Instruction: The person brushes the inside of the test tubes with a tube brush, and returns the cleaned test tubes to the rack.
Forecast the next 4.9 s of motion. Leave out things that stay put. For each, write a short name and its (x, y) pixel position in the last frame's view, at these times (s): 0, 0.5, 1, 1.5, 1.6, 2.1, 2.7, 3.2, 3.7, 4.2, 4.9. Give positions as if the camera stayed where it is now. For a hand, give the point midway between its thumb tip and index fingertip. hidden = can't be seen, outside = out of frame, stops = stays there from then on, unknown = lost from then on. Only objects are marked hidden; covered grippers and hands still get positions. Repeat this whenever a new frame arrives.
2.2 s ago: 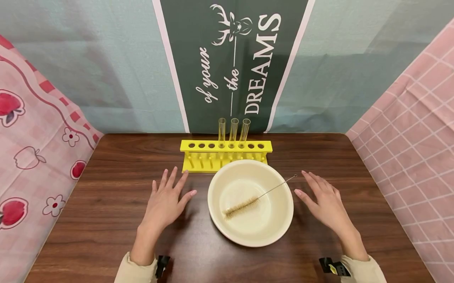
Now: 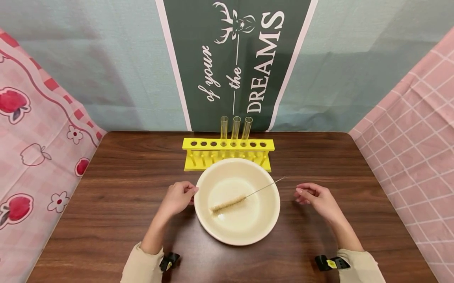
cream plastic basin: (237, 201) (226, 201) stops
wire tube brush: (245, 197) (236, 197) stops
left hand: (200, 193) (189, 194) (189, 191) (188, 189) (188, 188) (186, 183) (200, 159) (213, 144) (224, 138) (228, 139) (229, 139)
right hand: (304, 191) (300, 192) (298, 192) (289, 183) (286, 181) (276, 177) (276, 182) stops

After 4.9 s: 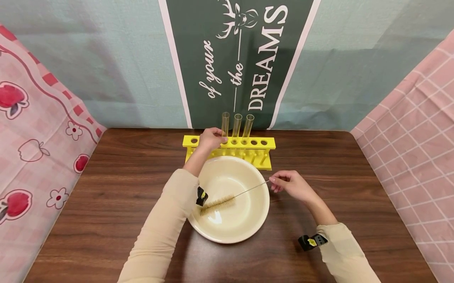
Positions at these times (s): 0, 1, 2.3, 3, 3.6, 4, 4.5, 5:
wire tube brush: (235, 197) (235, 197) (234, 197) (234, 196) (233, 197) (234, 197) (234, 197) (244, 191)
clear glass test tube: (225, 131) (224, 128) (221, 118) (201, 130) (193, 143) (183, 154) (178, 164) (177, 169)
left hand: (230, 137) (230, 135) (227, 123) (206, 134) (192, 148) (184, 159) (181, 165) (181, 172)
right hand: (275, 183) (275, 183) (275, 183) (275, 183) (274, 184) (275, 184) (277, 184) (288, 183)

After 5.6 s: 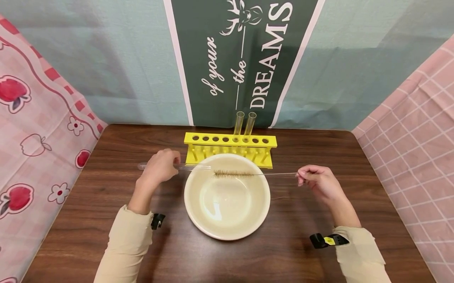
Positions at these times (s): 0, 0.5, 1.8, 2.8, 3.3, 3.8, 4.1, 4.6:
left hand: (180, 170) (180, 167) (183, 171) (185, 172) stops
right hand: (305, 174) (307, 172) (303, 173) (302, 175) (302, 175) (298, 174) (297, 176) (296, 179)

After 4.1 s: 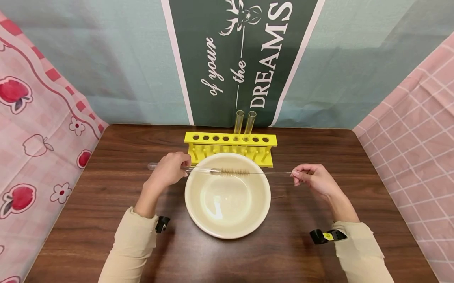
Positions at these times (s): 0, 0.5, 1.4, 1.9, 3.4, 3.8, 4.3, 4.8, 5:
wire tube brush: (252, 173) (250, 175) (244, 171) (239, 170) (212, 169) stops
clear glass test tube: (184, 168) (183, 169) (182, 167) (184, 164) (198, 167) (200, 167) (202, 167) stops
left hand: (190, 172) (188, 174) (186, 170) (189, 169) (205, 171) (206, 171) (206, 169) (210, 170) (209, 171)
right hand: (298, 176) (297, 179) (291, 176) (287, 174) (258, 175) (254, 175) (254, 174) (258, 173) (258, 173)

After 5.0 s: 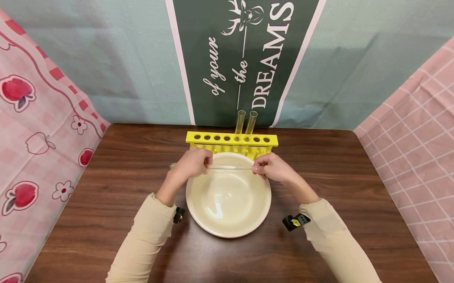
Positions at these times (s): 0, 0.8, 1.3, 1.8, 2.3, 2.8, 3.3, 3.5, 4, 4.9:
wire tube brush: (214, 167) (215, 165) (216, 164) (216, 164) (217, 164) (219, 164) (223, 164) (230, 166) (234, 164) (243, 166)
clear glass test tube: (206, 167) (204, 164) (203, 164) (201, 163) (199, 163) (197, 164) (195, 164) (189, 165) (185, 164) (175, 166)
left hand: (211, 170) (207, 166) (207, 166) (204, 165) (200, 164) (199, 165) (196, 168) (191, 169) (187, 169) (177, 170)
right hand: (259, 172) (261, 169) (262, 168) (262, 166) (264, 166) (265, 167) (269, 167) (276, 168) (281, 167) (292, 170)

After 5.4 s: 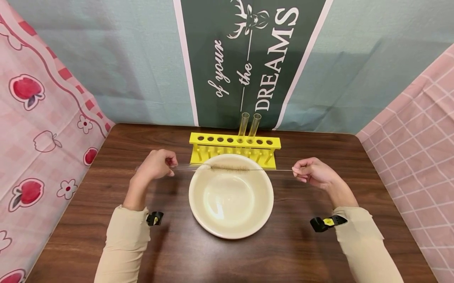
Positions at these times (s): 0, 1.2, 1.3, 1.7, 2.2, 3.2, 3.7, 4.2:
wire tube brush: (252, 169) (247, 173) (246, 173) (242, 175) (234, 175) (219, 172) (211, 170) (210, 171)
clear glass test tube: (175, 167) (179, 170) (180, 169) (184, 169) (185, 169) (196, 168) (200, 168) (201, 170)
left hand: (175, 172) (181, 175) (182, 175) (184, 174) (187, 173) (200, 173) (205, 173) (206, 174)
right hand: (300, 174) (296, 177) (294, 176) (289, 178) (281, 180) (266, 176) (259, 179) (256, 180)

